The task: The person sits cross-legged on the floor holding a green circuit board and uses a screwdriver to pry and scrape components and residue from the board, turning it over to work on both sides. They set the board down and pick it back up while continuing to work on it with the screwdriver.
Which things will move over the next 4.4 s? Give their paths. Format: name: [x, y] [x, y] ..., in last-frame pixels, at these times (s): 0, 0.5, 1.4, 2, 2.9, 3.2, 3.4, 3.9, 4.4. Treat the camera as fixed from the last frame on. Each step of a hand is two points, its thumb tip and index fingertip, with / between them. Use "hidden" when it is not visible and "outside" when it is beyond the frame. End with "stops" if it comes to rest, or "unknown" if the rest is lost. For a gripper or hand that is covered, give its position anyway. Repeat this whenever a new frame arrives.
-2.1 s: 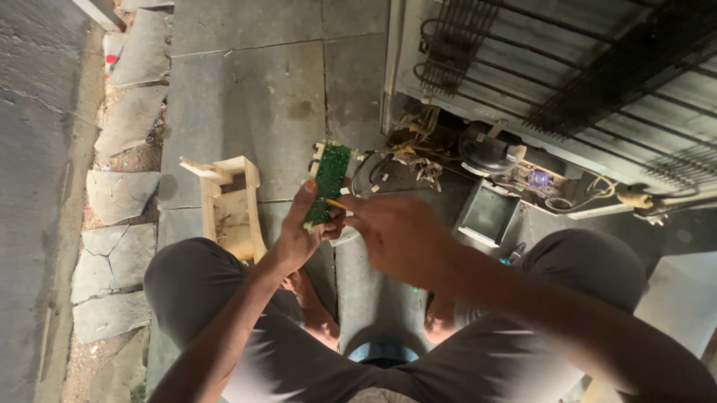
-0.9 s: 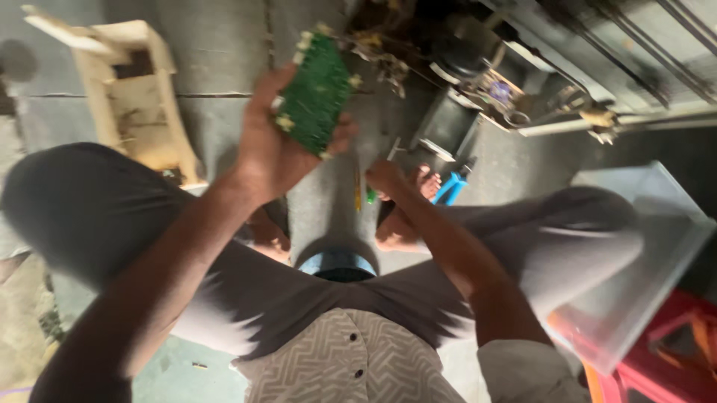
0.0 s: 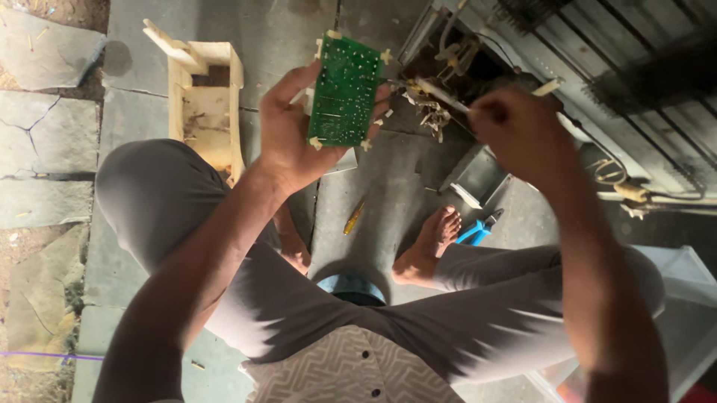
green circuit board: [345, 93] [335, 103] [333, 117] [332, 120] [329, 122] [327, 120] [329, 120] [331, 122] [345, 131]
long green-handled screwdriver: [465, 110] [423, 154] [408, 164] [405, 168] [400, 173] [403, 174] [403, 173] [405, 175] [417, 177]
left hand: [309, 62]/[369, 71] [295, 69]/[352, 74] [291, 75]/[357, 91] [291, 76]/[354, 94] [299, 85]/[346, 94] [286, 81]/[350, 91] [286, 82]/[350, 91] [291, 88]/[349, 91] [307, 99]/[355, 102]
right hand: [480, 122]/[483, 115] [433, 187]/[433, 159] [422, 196]/[420, 169] [421, 200]/[417, 173] [410, 198]/[407, 176] [414, 198]/[410, 178] [414, 199]/[409, 181] [419, 202]/[413, 185] [431, 200]/[424, 181]

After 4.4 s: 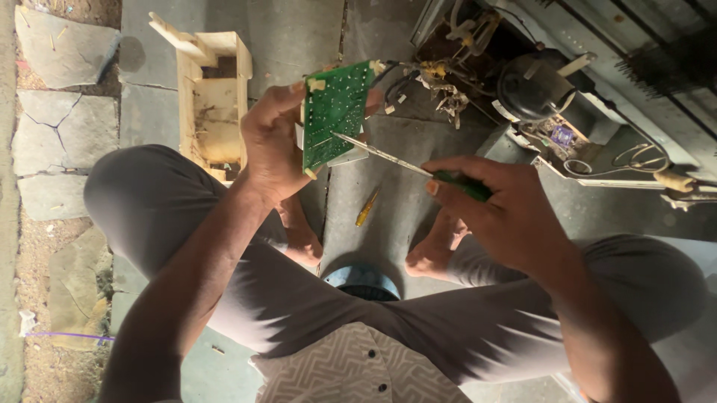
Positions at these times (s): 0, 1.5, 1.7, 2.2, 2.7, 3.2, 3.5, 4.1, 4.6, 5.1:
green circuit board: [336, 114] [330, 117] [330, 118] [328, 119] [328, 120] [330, 122] [327, 122] [331, 124] [343, 145] [335, 142]
long green-handled screwdriver: [414, 168] [410, 172] [410, 173] [410, 175] [406, 174] [401, 177] [403, 179] [403, 187] [399, 200] [393, 201]
left hand: [288, 76]/[348, 80] [280, 67]/[350, 75] [281, 68]/[352, 77] [277, 70]/[352, 82] [283, 68]/[356, 90] [293, 76]/[351, 88] [283, 77]/[349, 86] [302, 101]/[343, 78] [336, 132]/[355, 108] [318, 131]/[346, 107]
right hand: [439, 192]/[431, 171] [432, 195]/[425, 176] [431, 196]/[423, 178] [430, 198]/[423, 179] [428, 205]/[425, 178] [425, 208]/[418, 186] [422, 206]/[413, 182] [427, 197]/[406, 187] [412, 224]/[398, 200] [417, 203]/[386, 204]

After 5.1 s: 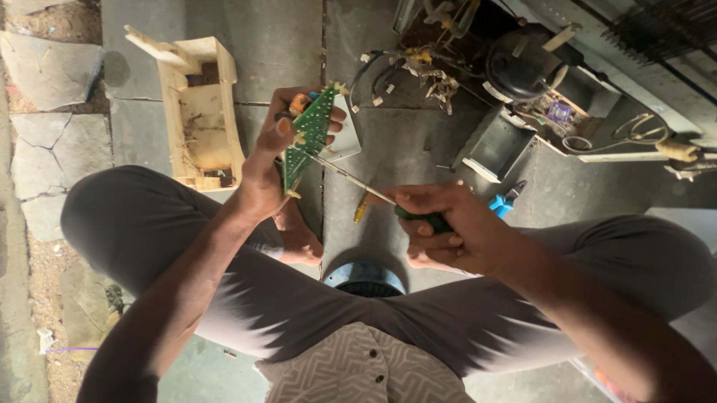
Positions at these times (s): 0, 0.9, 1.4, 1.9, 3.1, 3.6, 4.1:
green circuit board: [308, 135] [306, 154] [307, 153] [299, 139] [311, 135] stops
long green-handled screwdriver: [381, 195] [369, 200] [368, 196] [367, 186] [361, 192] [366, 193] [368, 200]
left hand: [284, 126]/[319, 96] [284, 138]/[317, 118] [284, 133]/[316, 118] [249, 99]/[315, 95] [263, 91]/[331, 98] [277, 96]/[330, 97] [285, 111]/[320, 99]
right hand: [406, 194]/[375, 198] [388, 222]/[371, 198] [408, 225]/[377, 193] [389, 213]/[377, 182] [384, 222]/[373, 189] [384, 222]/[375, 190] [385, 225]/[376, 196]

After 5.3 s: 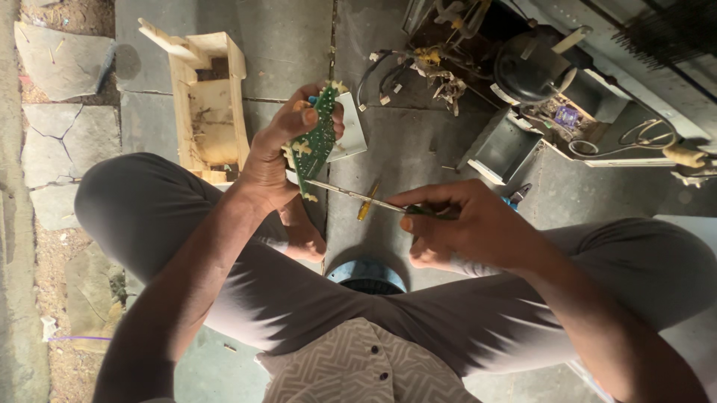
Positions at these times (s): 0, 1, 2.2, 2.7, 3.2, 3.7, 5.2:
green circuit board: [315, 140] [314, 157] [306, 158] [309, 164] [307, 163] [310, 167] [258, 150]
long green-handled screwdriver: [383, 204] [382, 219] [371, 224] [369, 223] [368, 226] [373, 226] [387, 192]
left hand: [310, 114]/[332, 89] [303, 118]/[323, 126] [296, 123]/[316, 126] [300, 126]/[317, 135] [296, 129]/[317, 137] [303, 132]/[316, 141] [228, 98]/[261, 120]
right hand: [408, 222]/[391, 209] [404, 240]/[384, 216] [393, 241]/[375, 227] [401, 247]/[373, 227] [395, 252]/[368, 232] [397, 247]/[378, 218] [395, 202]/[393, 191]

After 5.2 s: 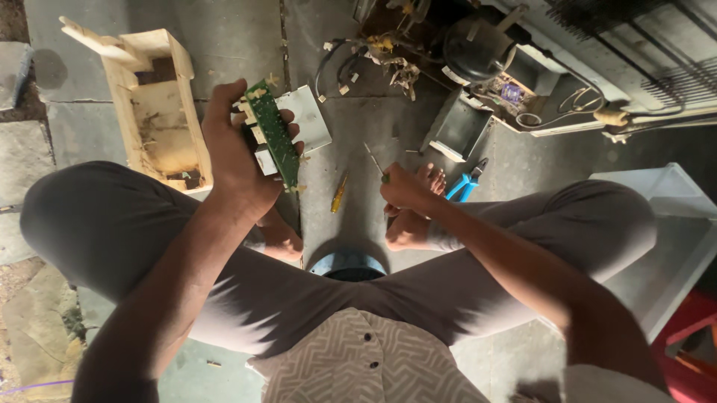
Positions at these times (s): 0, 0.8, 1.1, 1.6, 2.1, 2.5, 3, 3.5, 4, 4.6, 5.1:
green circuit board: [272, 135] [277, 122] [280, 118] [275, 113] [276, 104] [308, 104] [309, 109] [308, 113] [315, 124] [318, 127] [323, 139]
small yellow screwdriver: [338, 194] [338, 194] [343, 158] [353, 79] [366, 115] [361, 153] [356, 163] [350, 165] [334, 182] [337, 185] [339, 201]
long green-handled screwdriver: [382, 172] [339, 168] [348, 165] [364, 120] stops
left hand: [239, 83]/[272, 104] [237, 70]/[288, 84] [239, 65]/[292, 78] [232, 61]/[289, 71] [247, 52]/[262, 75] [289, 51]/[312, 78] [291, 58]/[319, 82] [288, 59]/[318, 82] [314, 86]/[316, 86] [315, 83]/[323, 80] [319, 102]/[331, 93]
right hand: [387, 183]/[384, 173] [330, 188]/[348, 180] [341, 183]/[351, 178] [346, 79]/[353, 80] [371, 106]/[362, 98] [363, 138]/[350, 139] [355, 148]/[343, 147] [354, 149]/[340, 150] [349, 168]/[340, 178] [347, 171]/[338, 176] [344, 192]/[341, 180]

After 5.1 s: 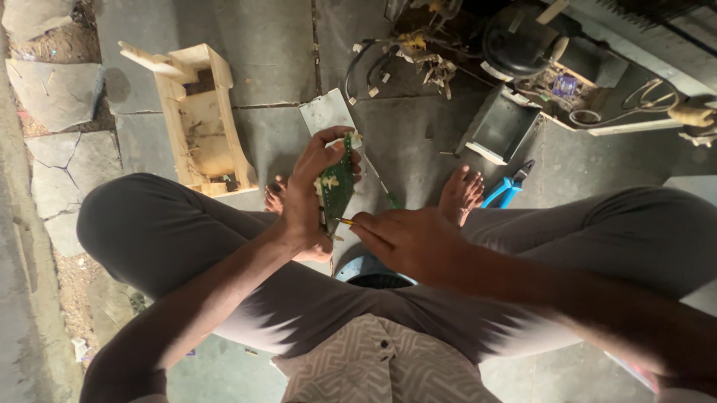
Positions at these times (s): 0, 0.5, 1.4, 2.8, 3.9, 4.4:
green circuit board: [338, 185] [338, 188] [330, 184] [318, 174] [316, 193] [319, 201]
small yellow screwdriver: [364, 229] [359, 228] [348, 227] [385, 192] [375, 211] [374, 217]
left hand: [333, 152]/[348, 135] [333, 153]/[345, 136] [322, 179]/[336, 136] [291, 125]/[338, 117] [288, 135]/[335, 145] [296, 168]/[332, 160]
right hand: [358, 239]/[356, 224] [359, 229]/[351, 231] [356, 225]/[350, 249] [373, 201]/[367, 199] [367, 222]/[362, 215] [364, 225]/[364, 229]

